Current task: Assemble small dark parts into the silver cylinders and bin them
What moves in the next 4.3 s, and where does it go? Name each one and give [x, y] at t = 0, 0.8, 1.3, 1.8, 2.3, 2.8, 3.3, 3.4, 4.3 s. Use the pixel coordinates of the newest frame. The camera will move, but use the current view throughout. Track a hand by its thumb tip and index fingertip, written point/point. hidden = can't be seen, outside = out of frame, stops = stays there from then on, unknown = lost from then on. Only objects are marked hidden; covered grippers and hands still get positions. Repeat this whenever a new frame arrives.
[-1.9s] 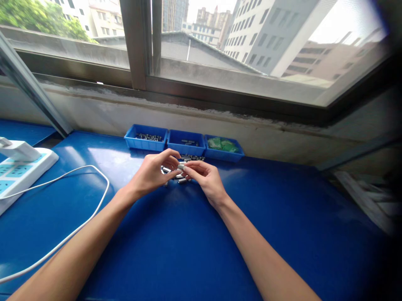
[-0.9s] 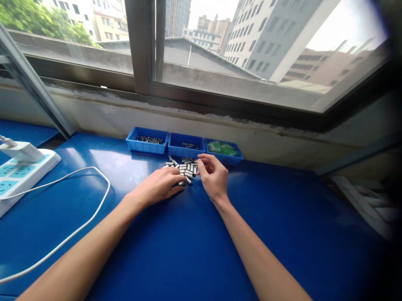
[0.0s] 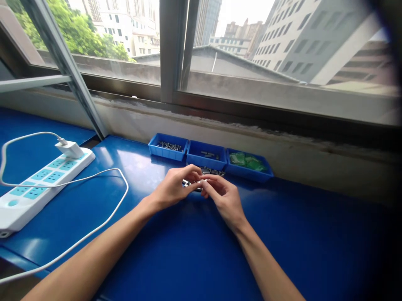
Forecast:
small silver cylinder: hidden hidden hidden hidden hidden hidden [173, 186] [174, 182] [203, 178]
left hand: [203, 185]/[202, 177] [192, 190]/[194, 186] [194, 190]/[193, 189] [185, 196]/[187, 197] [195, 189]/[200, 180] [188, 186]/[186, 177] [173, 189]/[178, 184] [175, 185]/[181, 180] [192, 186]/[193, 180]
right hand: [202, 182]/[200, 177] [216, 158]/[216, 153] [218, 178]/[215, 176] [217, 179]/[213, 176] [204, 187]/[201, 179] [207, 179]/[206, 175] [211, 156]/[211, 152] [211, 163]/[209, 159] [204, 181]/[204, 178]

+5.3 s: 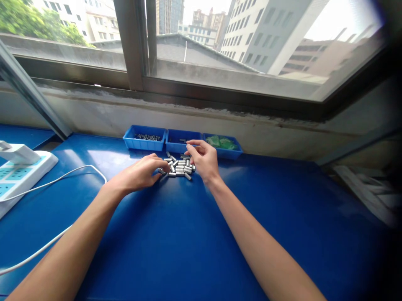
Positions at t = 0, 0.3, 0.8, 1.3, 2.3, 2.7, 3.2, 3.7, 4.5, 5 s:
small silver cylinder: hidden [167, 174] [178, 163] [179, 164] hidden hidden hidden hidden hidden hidden
small silver cylinder: hidden hidden hidden hidden hidden [181, 163] [183, 162] [187, 137] hidden hidden
left hand: [161, 174]/[171, 173] [164, 174]/[173, 172] [180, 166]/[183, 150] [182, 168]/[184, 152] [173, 174]/[172, 174] [181, 167]/[180, 163] [174, 165]/[179, 158] [176, 175]/[181, 172] [171, 174]/[177, 172] [168, 172]/[176, 170]
right hand: [188, 145]/[186, 143] [189, 156]/[187, 154] [178, 164]/[176, 159] [181, 163]/[180, 163] [188, 156]/[184, 153] [184, 161]/[182, 162] [186, 162]/[185, 160] [188, 137]/[189, 136] [195, 158]/[192, 156] [192, 159]/[190, 158]

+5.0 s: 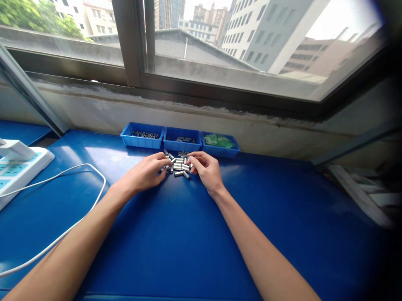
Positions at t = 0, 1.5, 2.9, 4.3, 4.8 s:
small silver cylinder: [165, 168] [183, 157] hidden hidden hidden
left hand: [166, 170]/[174, 167] [169, 162]/[172, 156] [178, 166]/[184, 149] [172, 171]/[173, 171] [169, 170]/[179, 163]
right hand: [190, 157]/[188, 156] [186, 156]/[185, 156] [178, 163]/[176, 160] [182, 142]/[180, 143] [189, 154]/[186, 154]

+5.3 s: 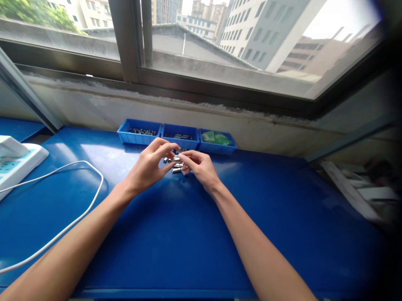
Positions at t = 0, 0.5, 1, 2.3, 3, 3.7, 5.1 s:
small silver cylinder: [177, 157] [185, 151] [183, 139] hidden hidden hidden hidden
small silver cylinder: hidden hidden hidden [179, 159] [184, 154] [184, 136] hidden
left hand: [177, 161]/[181, 148] [174, 165]/[179, 159] [176, 172]/[179, 171] [179, 164]/[179, 162] [176, 170]/[179, 170] [175, 166]/[178, 165] [166, 162]/[165, 161]
right hand: [180, 156]/[178, 157] [187, 153]/[187, 149] [185, 137]/[185, 138] [179, 160]/[179, 160] [184, 155]/[184, 152] [184, 135]/[184, 136] [186, 154]/[186, 152]

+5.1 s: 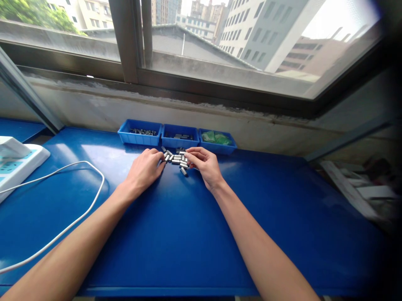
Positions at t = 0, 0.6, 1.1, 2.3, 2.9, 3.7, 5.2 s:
small silver cylinder: [183, 153] [183, 152] [184, 136] hidden hidden hidden hidden
small silver cylinder: hidden hidden hidden [181, 155] [185, 153] [187, 137] hidden
left hand: [166, 162]/[165, 161] [168, 163]/[172, 154] [165, 160]/[168, 160] [170, 158]/[175, 143] [171, 165]/[176, 162] [166, 157]/[174, 150] [175, 170]/[181, 165]
right hand: [186, 154]/[186, 152] [186, 154]/[186, 152] [184, 134]/[183, 133] [180, 157]/[181, 154] [188, 149]/[186, 152] [187, 136]/[188, 136] [187, 153]/[188, 152]

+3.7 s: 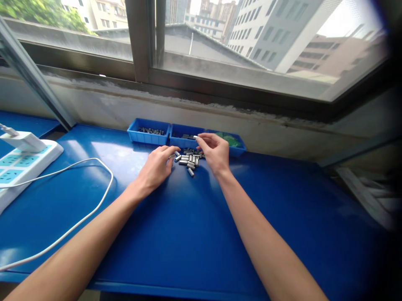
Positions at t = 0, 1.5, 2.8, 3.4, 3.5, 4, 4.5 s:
small silver cylinder: hidden [193, 154] [193, 137] hidden hidden hidden hidden
small silver cylinder: hidden hidden hidden [179, 163] [180, 162] [170, 158] [181, 156]
left hand: [174, 157]/[182, 150] [182, 170]/[188, 165] [178, 165]/[180, 163] [179, 165]/[177, 164] [181, 164]/[177, 164] [171, 160]/[175, 158] [182, 157]/[187, 144]
right hand: [196, 137]/[196, 136] [196, 154]/[195, 152] [194, 135]/[194, 135] [195, 152]/[193, 151] [194, 153]/[192, 152] [191, 156]/[188, 155] [187, 157]/[184, 156]

